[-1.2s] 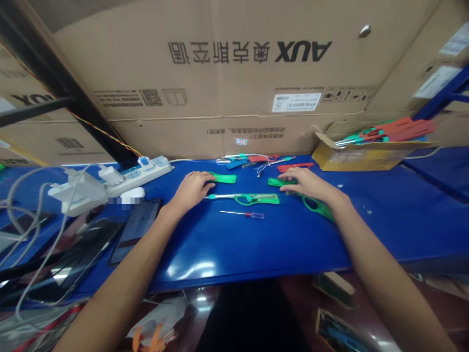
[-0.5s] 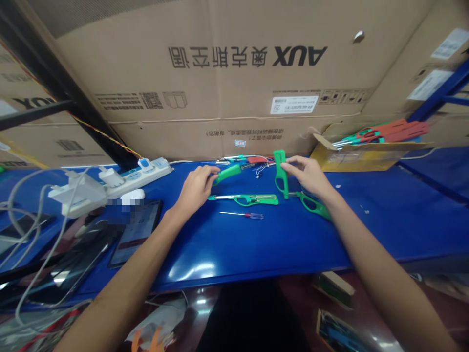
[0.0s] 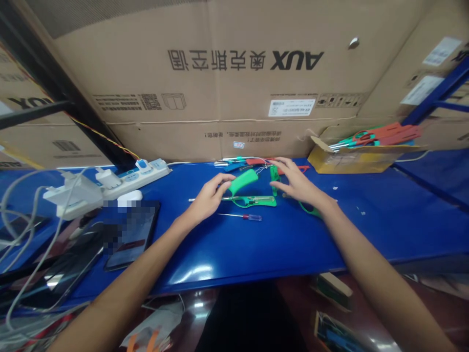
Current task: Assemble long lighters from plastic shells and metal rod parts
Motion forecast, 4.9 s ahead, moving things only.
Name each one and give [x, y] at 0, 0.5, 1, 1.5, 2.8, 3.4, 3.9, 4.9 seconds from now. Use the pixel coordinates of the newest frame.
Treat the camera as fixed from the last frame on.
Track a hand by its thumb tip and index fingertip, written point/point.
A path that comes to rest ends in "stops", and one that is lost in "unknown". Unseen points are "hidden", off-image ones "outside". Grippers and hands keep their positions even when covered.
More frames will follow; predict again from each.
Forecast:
green plastic lighter shell half: [243, 182] [252, 188] [253, 198] [251, 199] [251, 195] [257, 190] [258, 191] [254, 193]
green lighter body with metal rod: [246, 200] [246, 200] [246, 200] [244, 200] [244, 195] [249, 190] [248, 191] [245, 192]
left hand: [230, 182]/[235, 179] [239, 190]/[241, 185] [232, 196]/[233, 196] [231, 196]/[232, 198] [239, 196]/[241, 188] [236, 197]/[238, 179] [231, 193]/[231, 190] [242, 193]/[242, 188]
right hand: [271, 183]/[268, 163] [258, 195]/[253, 187] [256, 203]/[256, 197] [254, 203]/[253, 198] [254, 196]/[254, 195] [256, 197]/[267, 193] [258, 197]/[269, 193] [250, 201]/[255, 191]

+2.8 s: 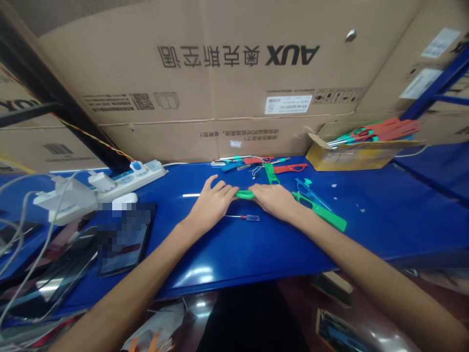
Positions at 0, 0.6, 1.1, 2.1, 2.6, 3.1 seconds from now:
green lighter body with metal rod: [242, 196] [246, 190] [246, 191] [242, 192] [230, 196] [233, 197]
left hand: [236, 197]/[238, 188] [233, 198]/[235, 179] [229, 194]/[229, 191] [240, 193]/[239, 188] [219, 195]/[222, 194] [231, 204]/[234, 188]
right hand: [252, 196]/[252, 194] [254, 196]/[266, 193] [256, 197]/[267, 192] [248, 201]/[252, 191] [312, 167]/[319, 177] [357, 202]/[362, 209]

